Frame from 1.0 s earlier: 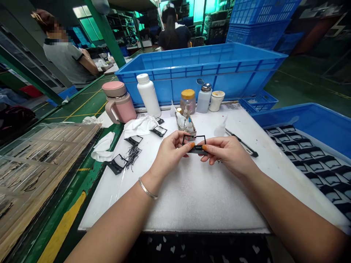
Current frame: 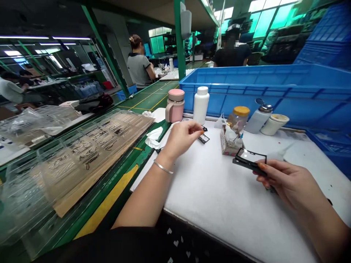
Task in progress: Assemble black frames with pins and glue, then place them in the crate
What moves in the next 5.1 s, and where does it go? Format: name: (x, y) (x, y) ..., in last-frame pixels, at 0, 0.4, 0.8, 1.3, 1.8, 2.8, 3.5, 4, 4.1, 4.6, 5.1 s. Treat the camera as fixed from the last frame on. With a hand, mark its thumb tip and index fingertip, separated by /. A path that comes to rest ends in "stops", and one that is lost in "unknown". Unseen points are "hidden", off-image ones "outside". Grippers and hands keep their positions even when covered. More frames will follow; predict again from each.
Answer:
black plastic frame with clear window: (250, 161) (241, 155) (223, 147) (231, 149) (228, 150) (227, 150) (228, 151) (228, 152) (228, 152) (230, 152) (232, 153)
left hand: (201, 135)/(202, 135) (168, 161)/(174, 164) (185, 153)/(188, 156) (218, 145)/(226, 145) (219, 149)/(222, 150) (220, 149)/(222, 151) (221, 150)/(222, 152) (220, 150)/(221, 152) (221, 151)/(221, 152) (223, 151)/(223, 153) (223, 152)/(225, 154)
right hand: (258, 166)/(255, 165) (249, 158)/(246, 159) (230, 148)/(228, 153) (237, 149)/(234, 153) (233, 151)/(231, 152) (234, 150)/(231, 151) (232, 152)/(232, 152) (231, 153)/(229, 150) (230, 154)/(229, 150) (230, 154)/(230, 151) (230, 154)/(231, 153)

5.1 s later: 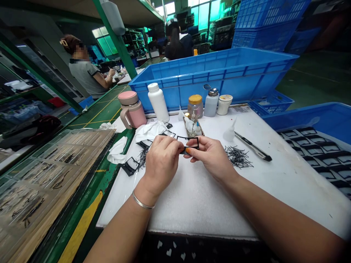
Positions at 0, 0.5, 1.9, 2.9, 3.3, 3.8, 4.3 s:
black plastic frame with clear window: (188, 145) (187, 145) (186, 145) (189, 142) (187, 140) (182, 139) (186, 143)
left hand: (180, 147)/(182, 148) (181, 146)/(176, 145) (178, 143)/(177, 142) (184, 149)/(181, 136) (180, 146)/(188, 137) (180, 143)/(185, 136) (182, 142)/(186, 138)
right hand: (185, 148)/(188, 145) (185, 149)/(187, 146) (187, 146)/(187, 145) (195, 136)/(192, 147) (197, 134)/(191, 144) (192, 137)/(188, 139) (195, 138)/(195, 144)

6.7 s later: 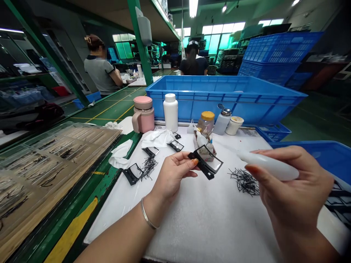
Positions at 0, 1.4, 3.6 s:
translucent white glue bottle: (269, 166) (242, 170) hidden
right hand: (242, 164)/(259, 156) (228, 172)/(233, 161) unknown

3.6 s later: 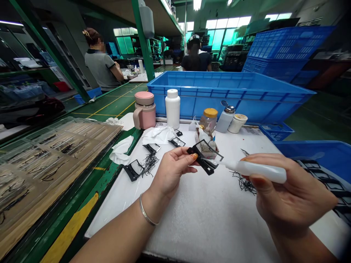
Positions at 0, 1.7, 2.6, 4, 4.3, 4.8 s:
black plastic frame with clear window: (206, 156) (205, 155) (194, 148) (207, 163) stops
translucent white glue bottle: hidden (271, 157) (247, 150) stops
left hand: (199, 154)/(197, 154) (199, 153)/(197, 153) (189, 146)/(187, 146) (202, 158)/(201, 157) stops

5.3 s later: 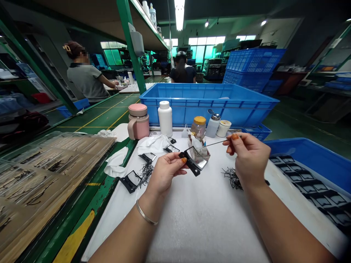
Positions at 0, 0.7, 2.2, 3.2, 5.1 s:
black plastic frame with clear window: (194, 161) (192, 159) (309, 236) (345, 248) hidden
thin applicator stick: (216, 143) (205, 144) hidden hidden hidden
left hand: (190, 158)/(188, 157) (191, 163)/(194, 157) (269, 212)/(284, 219) unknown
right hand: (233, 135)/(228, 137) (207, 142)/(213, 155) (343, 242)/(328, 246) outside/(350, 245) unknown

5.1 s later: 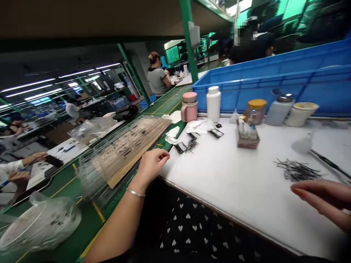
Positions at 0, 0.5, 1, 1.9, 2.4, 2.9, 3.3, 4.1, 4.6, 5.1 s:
black plastic frame with clear window: (180, 148) (180, 148) (220, 147) (307, 131) (295, 136) (269, 144) (263, 148) (265, 147) (274, 146) (274, 146)
left hand: (169, 155)/(170, 155) (175, 148)/(180, 149) (211, 150)/(214, 151) (293, 172)/(294, 177) (289, 166)/(289, 171) (260, 151)/(264, 154) (259, 146)/(263, 147) (258, 143)/(254, 144) (249, 166)/(251, 172) (247, 162)/(255, 166)

